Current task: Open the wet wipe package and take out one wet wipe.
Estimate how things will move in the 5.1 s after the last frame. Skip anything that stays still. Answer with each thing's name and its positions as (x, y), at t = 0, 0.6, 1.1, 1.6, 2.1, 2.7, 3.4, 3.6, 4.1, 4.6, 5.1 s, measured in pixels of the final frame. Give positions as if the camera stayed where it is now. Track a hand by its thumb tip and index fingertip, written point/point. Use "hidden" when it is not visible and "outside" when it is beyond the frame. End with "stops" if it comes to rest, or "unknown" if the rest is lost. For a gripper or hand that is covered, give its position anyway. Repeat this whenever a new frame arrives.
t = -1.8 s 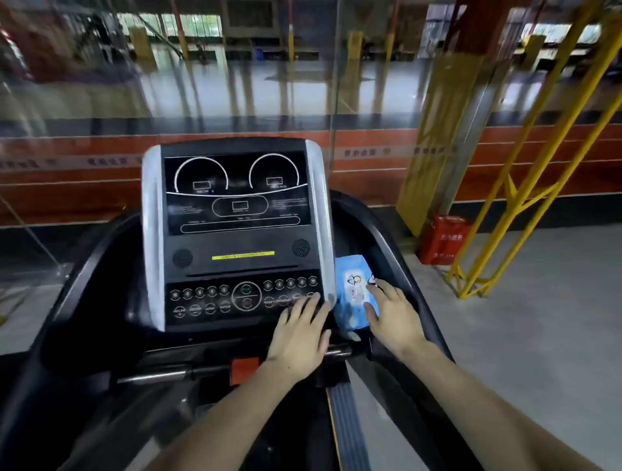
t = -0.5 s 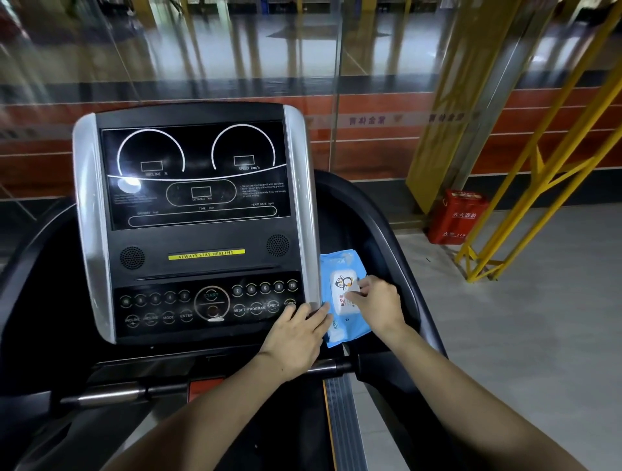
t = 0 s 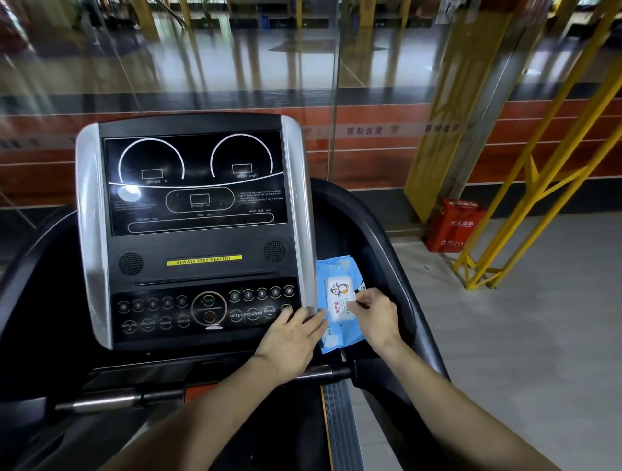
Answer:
left hand: (312, 342)/(323, 313) (309, 330)/(334, 298) (296, 326)/(320, 294) (296, 328)/(320, 293) (293, 330)/(320, 292) (294, 330)/(319, 293) (294, 330)/(318, 292) (294, 330)/(319, 293) (293, 333)/(319, 295) (293, 334)/(318, 295) (298, 331)/(319, 292)
right hand: (349, 304)/(356, 299) (354, 313)/(340, 305) (345, 301)/(341, 285) (348, 297)/(345, 301) (345, 296)/(341, 292) (343, 296)/(344, 292) (353, 303)/(350, 296) stops

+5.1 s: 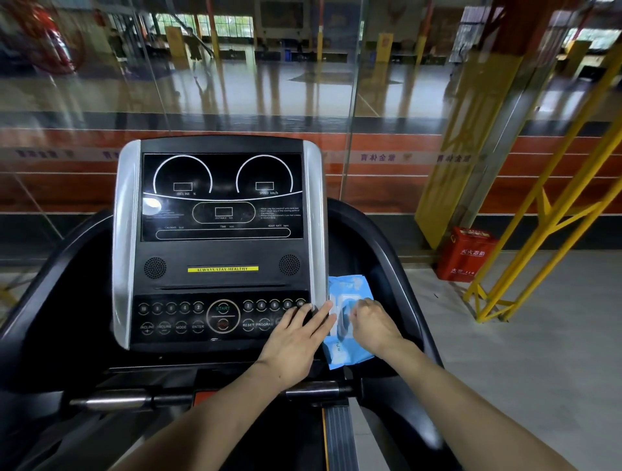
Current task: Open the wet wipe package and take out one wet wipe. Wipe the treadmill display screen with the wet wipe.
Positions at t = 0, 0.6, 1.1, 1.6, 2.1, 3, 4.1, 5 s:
blue wet wipe package: (347, 320) (351, 321) (353, 328) (350, 321) (349, 320) (352, 319) (351, 299) (351, 299)
white wet wipe: hidden (360, 308) (364, 282) (373, 320) (420, 338) (420, 332) (339, 262) (207, 194)
left hand: (307, 345)/(330, 307) (310, 347)/(332, 308) (311, 349)/(334, 310) (312, 352)/(330, 311) (311, 351)/(331, 312) (324, 336)/(353, 302) (291, 307)/(301, 281) (126, 246)/(133, 221)
right hand: (360, 315)/(357, 317) (373, 294)/(373, 304) (382, 265)/(381, 273) (358, 320)/(374, 318) (357, 329)/(354, 321) (369, 299)/(370, 304) (351, 241)/(346, 247) (179, 218)/(186, 208)

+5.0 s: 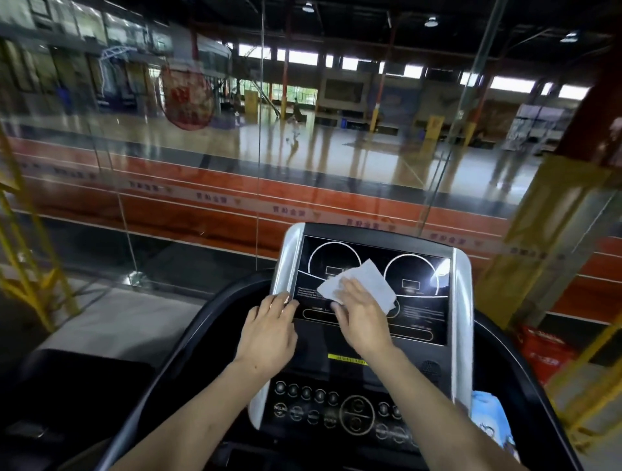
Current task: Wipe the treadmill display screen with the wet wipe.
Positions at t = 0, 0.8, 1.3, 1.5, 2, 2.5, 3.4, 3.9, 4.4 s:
white wet wipe: (362, 285) (347, 290) (339, 251) (327, 259) (322, 252) (301, 278) (303, 266) (315, 260) (325, 262)
left hand: (290, 324)/(295, 299) (288, 299)/(293, 271) (290, 298)/(293, 271) (285, 295)/(292, 266) (286, 288)/(290, 259) (279, 290)/(286, 258) (276, 298)/(281, 262) (279, 296)/(280, 264) (283, 296)/(286, 267)
right hand: (334, 304)/(336, 292) (346, 303)/(348, 290) (347, 246)/(339, 240) (338, 263)/(330, 264) (331, 258)/(330, 250) (305, 287)/(308, 287) (315, 276)/(305, 269) (330, 275)/(320, 265) (337, 269)/(330, 267)

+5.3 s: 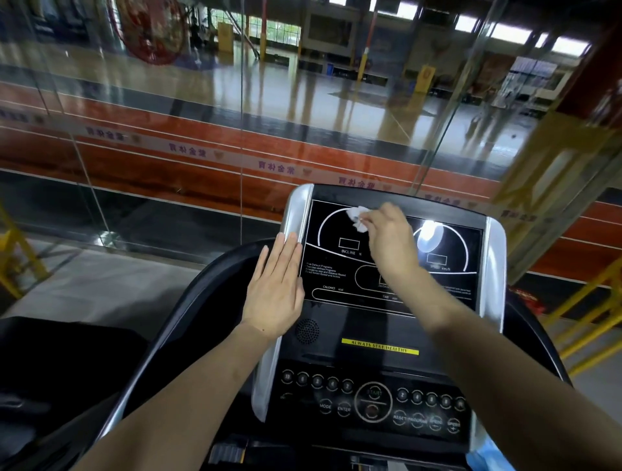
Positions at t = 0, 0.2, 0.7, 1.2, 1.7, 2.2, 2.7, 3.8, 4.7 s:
white wet wipe: (359, 218) (349, 290) (332, 293) (311, 258) (307, 291) (316, 294) (363, 249) (387, 237) (338, 210)
left hand: (297, 277)/(295, 243) (297, 278)/(294, 244) (291, 279)/(289, 241) (290, 279)/(288, 242) (284, 281)/(286, 242) (284, 282)/(286, 241) (316, 281)/(323, 248) (337, 273)/(335, 243) (320, 270)/(318, 241)
right hand: (376, 224)/(370, 219) (359, 300)/(347, 290) (340, 297)/(335, 294) (322, 267)/(316, 262) (313, 296)/(311, 290) (328, 299)/(324, 294) (370, 257)/(367, 261) (398, 248)/(395, 244) (346, 218)/(345, 218)

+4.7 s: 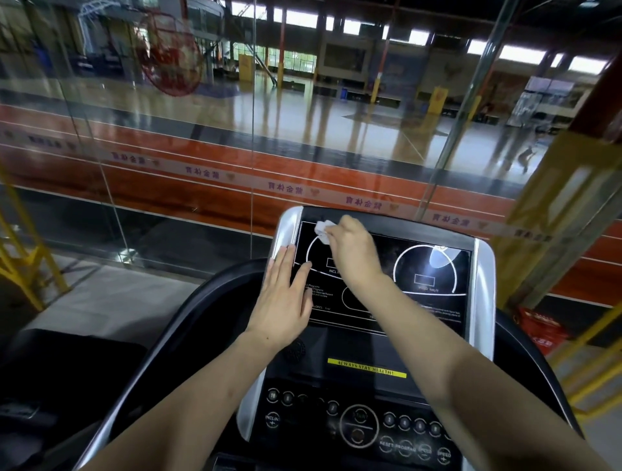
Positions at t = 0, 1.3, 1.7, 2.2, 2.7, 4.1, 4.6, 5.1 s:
white wet wipe: (325, 231) (381, 278) (367, 323) (390, 319) (389, 326) (402, 328) (408, 275) (401, 272)
left hand: (306, 289)/(305, 260) (331, 320)/(338, 290) (325, 333)/(332, 302) (323, 340)/(329, 309) (320, 345)/(326, 313) (339, 352)/(346, 321) (355, 344)/(362, 311) (353, 340)/(361, 306)
right hand: (332, 239)/(332, 239) (383, 286)/(383, 292) (377, 333)/(368, 326) (398, 327)/(393, 320) (396, 331)/(392, 325) (407, 337)/(405, 333) (418, 277)/(415, 281) (412, 278)/(408, 282)

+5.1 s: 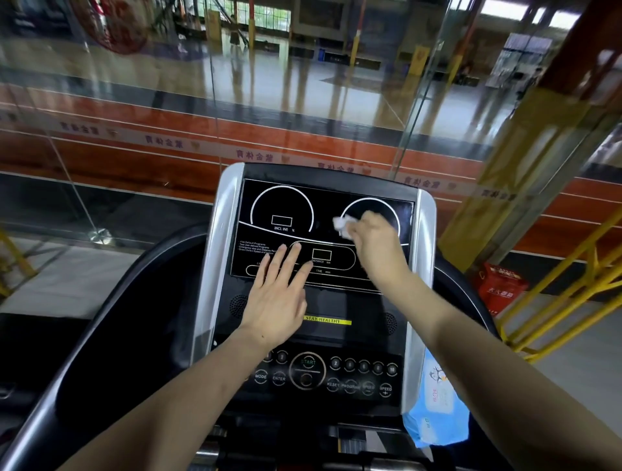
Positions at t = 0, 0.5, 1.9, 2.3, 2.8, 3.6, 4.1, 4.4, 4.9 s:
white wet wipe: (344, 225) (342, 233) (372, 201) (366, 223) (394, 205) (378, 235) (373, 228) (368, 254) (394, 228)
left hand: (298, 293)/(306, 261) (301, 287)/(308, 257) (324, 278)/(323, 250) (328, 275)/(331, 245) (325, 271)/(330, 242) (325, 292)/(333, 262) stops
right hand: (354, 231)/(351, 235) (353, 238)/(354, 245) (381, 203)/(381, 211) (378, 222)/(373, 229) (410, 217)/(404, 216) (382, 245)/(388, 252) (388, 235)/(382, 234) (381, 258)/(373, 256) (410, 238)/(404, 234)

